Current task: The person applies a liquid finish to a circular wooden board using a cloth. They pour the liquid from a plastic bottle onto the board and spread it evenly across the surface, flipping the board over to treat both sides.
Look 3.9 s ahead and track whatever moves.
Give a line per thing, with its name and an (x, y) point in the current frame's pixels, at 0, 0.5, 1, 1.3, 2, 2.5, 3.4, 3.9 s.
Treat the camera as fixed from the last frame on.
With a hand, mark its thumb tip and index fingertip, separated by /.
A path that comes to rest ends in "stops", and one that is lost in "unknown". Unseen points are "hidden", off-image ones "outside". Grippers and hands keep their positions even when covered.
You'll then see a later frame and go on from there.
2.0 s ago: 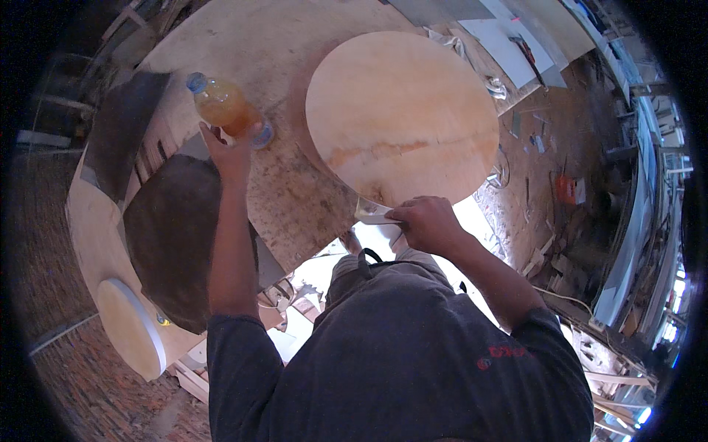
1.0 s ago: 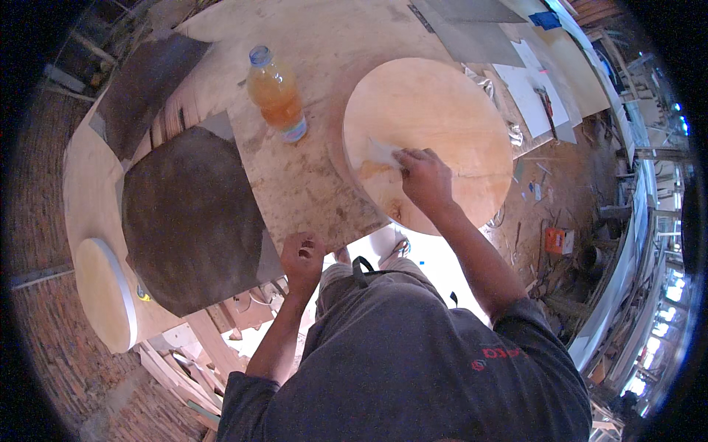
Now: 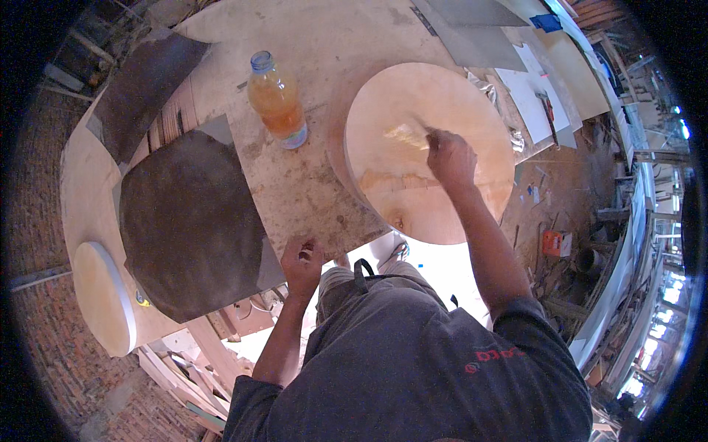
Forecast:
flat square scraper: (421, 125) (354, 136) (383, 98) (367, 165) (436, 143) (374, 214) (421, 206) (461, 170)
left hand: (318, 245)/(313, 239) (318, 241)/(314, 236) (315, 247)/(310, 242) (312, 246)/(307, 242) (313, 244)/(307, 241) (316, 245)/(312, 241) (335, 293)/(332, 293) (350, 338)/(344, 337)
right hand: (429, 144)/(425, 138) (366, 143)/(365, 140) (399, 110)/(395, 104) (389, 169)/(384, 166) (442, 157)/(436, 146) (401, 227)/(393, 222) (440, 207)/(430, 201) (477, 174)/(470, 169)

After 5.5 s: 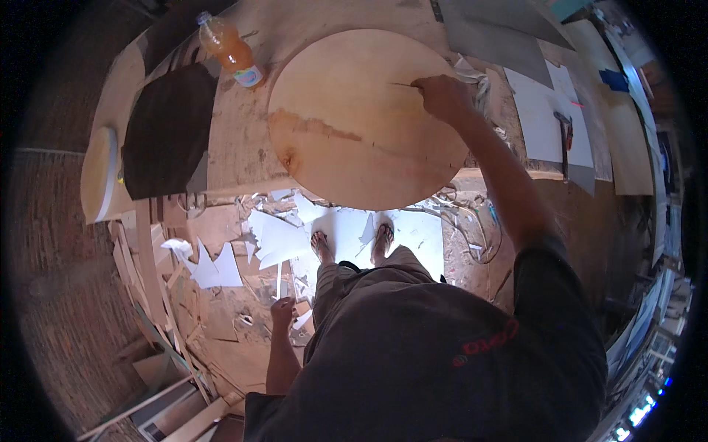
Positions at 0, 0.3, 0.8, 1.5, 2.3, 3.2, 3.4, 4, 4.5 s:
flat square scraper: (405, 85) (390, 144) (430, 129) (448, 171) (396, 49) (371, 50) (421, 67) (446, 80) (440, 90)
left hand: (290, 298)/(288, 297) (314, 315)/(311, 315) (285, 282)/(284, 280) (293, 308)/(293, 306) (348, 304)/(345, 303) (363, 310)/(358, 310) (359, 307)/(355, 307) (338, 305)/(335, 304) (350, 315)/(348, 314)
right hand: (423, 97)/(414, 92) (413, 149)/(404, 144) (445, 139)/(440, 131) (462, 171)/(451, 167) (416, 50)/(404, 44) (393, 36)/(376, 42) (441, 53)/(424, 58) (472, 82)/(457, 79) (464, 90)/(452, 89)

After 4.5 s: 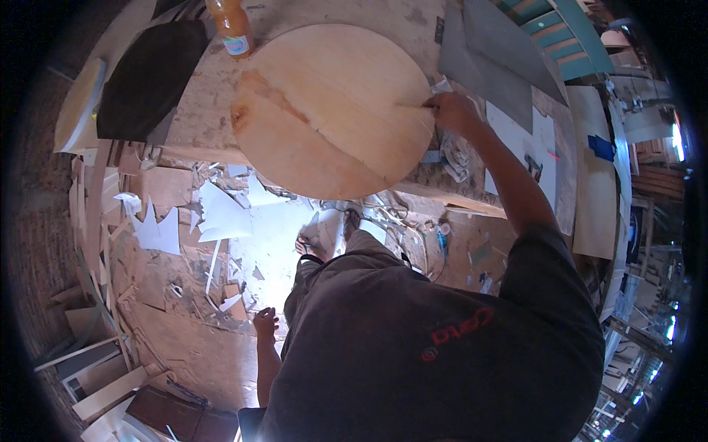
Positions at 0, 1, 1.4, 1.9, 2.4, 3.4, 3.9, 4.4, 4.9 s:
flat square scraper: (414, 106) (421, 117) (342, 180) (392, 170) (311, 167) (404, 154) (290, 143) (380, 119) (308, 172)
left hand: (273, 309)/(272, 308) (269, 299)/(267, 298) (265, 294)/(265, 293) (252, 231)/(257, 229) (264, 242)/(273, 241) (270, 244)/(273, 243) (276, 236)/(279, 235) (266, 225)/(278, 225) (243, 186)/(287, 181)
right hand: (437, 111)/(426, 108) (428, 134)/(428, 126) (361, 200)/(355, 191) (393, 177)/(391, 167) (337, 168)/(317, 166) (419, 141)/(403, 144) (308, 130)/(301, 129) (408, 115)/(393, 113) (334, 172)/(329, 169)

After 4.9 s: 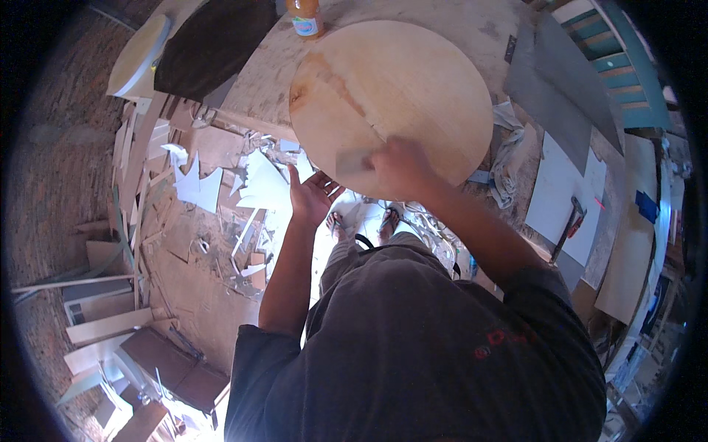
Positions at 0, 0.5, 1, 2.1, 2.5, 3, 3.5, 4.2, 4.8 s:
pale round wooden board with a brown streak: (391, 109) (391, 109) (394, 104) outside outside outside stops
flat square scraper: (356, 165) (503, 210) (494, 176) (506, 298) (470, 351) (468, 338) (516, 301) (527, 211) (513, 245)
reddish round wooden board: hidden hidden hidden (414, 91) (414, 91) (414, 91) (414, 91) (390, 98) (406, 97)
left hand: (290, 164)/(334, 168) (318, 146)/(335, 147) (327, 144)/(340, 136) outside outside outside outside (342, 162)/(347, 167) (354, 165)/(361, 168)
right hand: (381, 170)/(378, 166) (507, 223)/(505, 216) (501, 194)/(489, 180) (498, 308)/(502, 302) (463, 358)/(464, 352) (461, 343)/(461, 338) (504, 306)/(508, 304) (524, 226)/(524, 215) (514, 259)/(510, 244)

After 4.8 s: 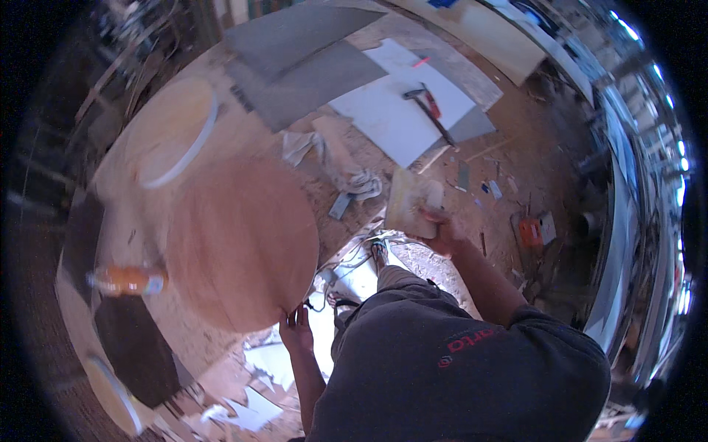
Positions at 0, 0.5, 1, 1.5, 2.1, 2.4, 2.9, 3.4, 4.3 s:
flat square scraper: (414, 202) (381, 184) (389, 195) (347, 193) (339, 204) (327, 243) (352, 294) (326, 304) (318, 294)
gray rectangular laminate sheet: (310, 86) (310, 86) (310, 86) (310, 86) (310, 86) (310, 86) (313, 82) (384, 63) (579, 211)
left hand: (285, 312)/(291, 304) (353, 259)/(346, 257) (404, 215)/(407, 219) (360, 215)/(360, 214) (352, 228)/(351, 227) (351, 263)/(347, 260) (376, 308)/(370, 305) (354, 316)/(349, 312) (321, 318)/(318, 309)
right hand: (427, 210)/(413, 202) (393, 207)/(385, 201) (420, 209)/(414, 209) (472, 131)/(474, 135) (478, 126)/(481, 129) (414, 94)/(418, 89) (366, 77)/(371, 74) (458, 46)/(454, 47) (600, 202)/(603, 195)

